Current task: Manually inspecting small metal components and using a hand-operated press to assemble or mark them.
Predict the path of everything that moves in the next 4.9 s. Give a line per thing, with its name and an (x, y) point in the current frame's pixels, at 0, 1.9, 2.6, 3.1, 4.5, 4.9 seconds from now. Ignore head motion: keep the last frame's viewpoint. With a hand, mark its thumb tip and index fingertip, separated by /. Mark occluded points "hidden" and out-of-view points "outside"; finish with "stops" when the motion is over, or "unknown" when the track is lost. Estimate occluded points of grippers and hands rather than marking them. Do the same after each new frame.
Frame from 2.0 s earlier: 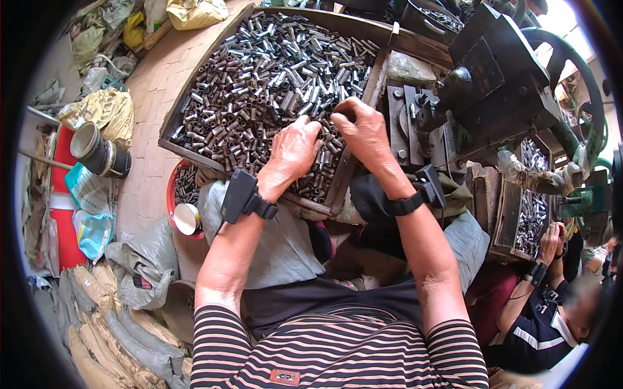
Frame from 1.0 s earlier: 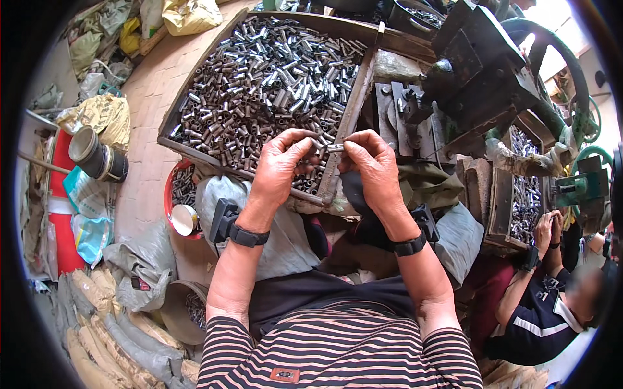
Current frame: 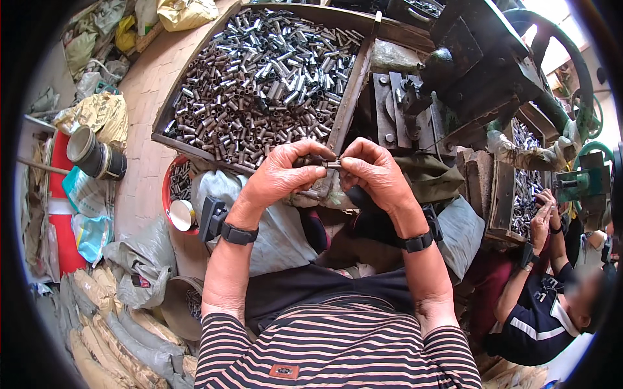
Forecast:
small metal sleeve: hidden hidden (321, 149) (310, 147) (348, 146) (342, 147)
handful of small metal pins and sleeves: (307, 163) (271, 154) (274, 155) (276, 154) (313, 166) (318, 164)
left hand: (324, 169)/(330, 158) (271, 136)/(275, 135) (272, 137)/(276, 134) (272, 135)/(277, 134) (317, 147)/(320, 142) (321, 146)/(324, 140)
right hand: (348, 158)/(347, 162) (314, 150)/(318, 135) (319, 154)/(324, 140) (315, 151)/(317, 138) (359, 138)/(361, 141) (358, 134)/(355, 148)

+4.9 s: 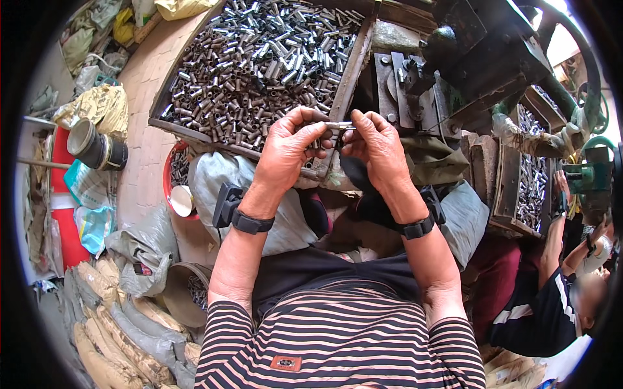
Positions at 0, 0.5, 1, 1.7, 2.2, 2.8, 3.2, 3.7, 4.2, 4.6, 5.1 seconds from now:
small metal sleeve: hidden hidden hidden hidden hidden (326, 106) (329, 105) (329, 122) (302, 120) (307, 115) (282, 114)
handful of small metal pins and sleeves: (316, 143) (316, 139) (314, 140) (253, 112) hidden hidden hidden hidden hidden hidden hidden
left hand: (320, 124)/(323, 119) (318, 122)/(323, 115) (326, 135)/(329, 126) (242, 99)/(245, 97) (289, 124)/(283, 116) (281, 115)/(277, 114) (290, 126)/(282, 120) (287, 116)/(286, 114) (293, 120)/(296, 116) (297, 117)/(301, 113) (270, 115)/(274, 113)
right hand: (359, 112)/(355, 127) (356, 111)/(350, 129) (353, 121)/(347, 138) (318, 125)/(326, 116) (310, 124)/(312, 119) (338, 109)/(339, 108) (345, 108)/(346, 104) (336, 116)/(337, 114) (307, 125)/(303, 115) (313, 112)/(314, 110) (316, 120)/(311, 106)

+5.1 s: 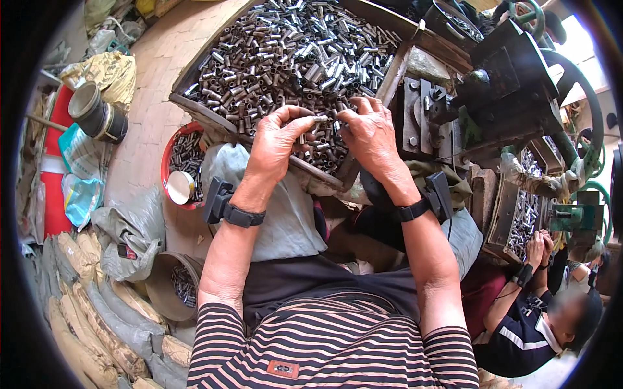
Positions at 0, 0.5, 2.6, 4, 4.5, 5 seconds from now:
metal pin and sleeve assembly: hidden hidden (426, 187) (436, 184) (438, 187) (422, 146)
left hand: (309, 117)/(311, 115) (309, 121)/(311, 119) (420, 188)/(421, 180) (429, 181)/(428, 178) (434, 182)/(432, 180) (416, 143)/(415, 141)
right hand: (346, 130)/(344, 116) (342, 135)/(336, 121) (437, 192)/(436, 193) (444, 187)/(443, 190) (450, 188)/(448, 191) (528, 202)/(526, 201)

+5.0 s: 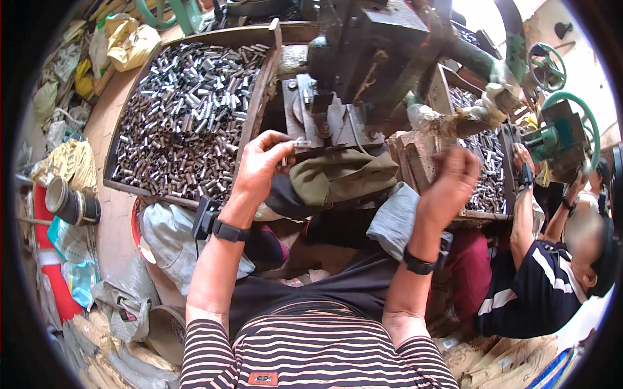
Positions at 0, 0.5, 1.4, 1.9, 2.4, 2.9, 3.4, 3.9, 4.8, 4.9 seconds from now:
green press handwheel with cloth-wrapped rim: (506, 76) (508, 47) (510, 35) (511, 46) (511, 33) (509, 46) (510, 36) (512, 37) (509, 64) (511, 51)
metal pin and sleeve assembly: (301, 144) (297, 101) (307, 97) (302, 98) (309, 97) (305, 96) (294, 102) (306, 96) stops
left hand: (291, 144)/(291, 143) (288, 102)/(288, 101) (305, 93)/(306, 98) (292, 96)/(294, 94) (308, 93)/(304, 101) (300, 89)/(299, 94) (285, 90)/(286, 90) (302, 91)/(297, 94) (308, 98)/(306, 103) (304, 95)/(301, 102)
right hand: (455, 150)/(453, 149) (502, 109)/(495, 103) (480, 80)/(485, 83) (471, 91)/(476, 91) (480, 79)/(483, 84) (469, 90)/(473, 88) (476, 81)/(478, 80) (476, 84)/(478, 80) (460, 100)/(463, 97) (468, 94)/(471, 90)

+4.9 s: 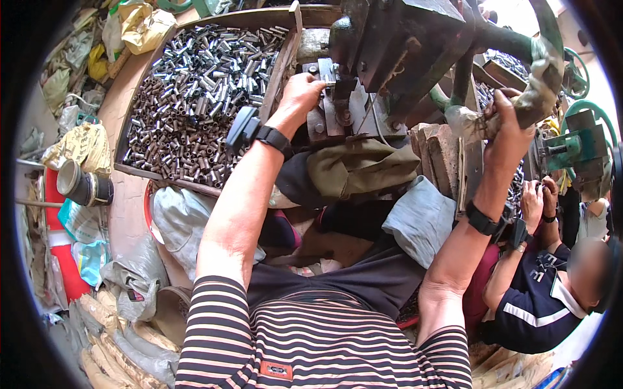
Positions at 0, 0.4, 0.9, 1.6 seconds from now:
green press handwheel with cloth-wrapped rim: (545, 54) (546, 39) (540, 62) (547, 47)
right hand: (498, 94)/(501, 90) (514, 80)/(515, 77) (487, 97)/(490, 97) (505, 86)/(508, 84)

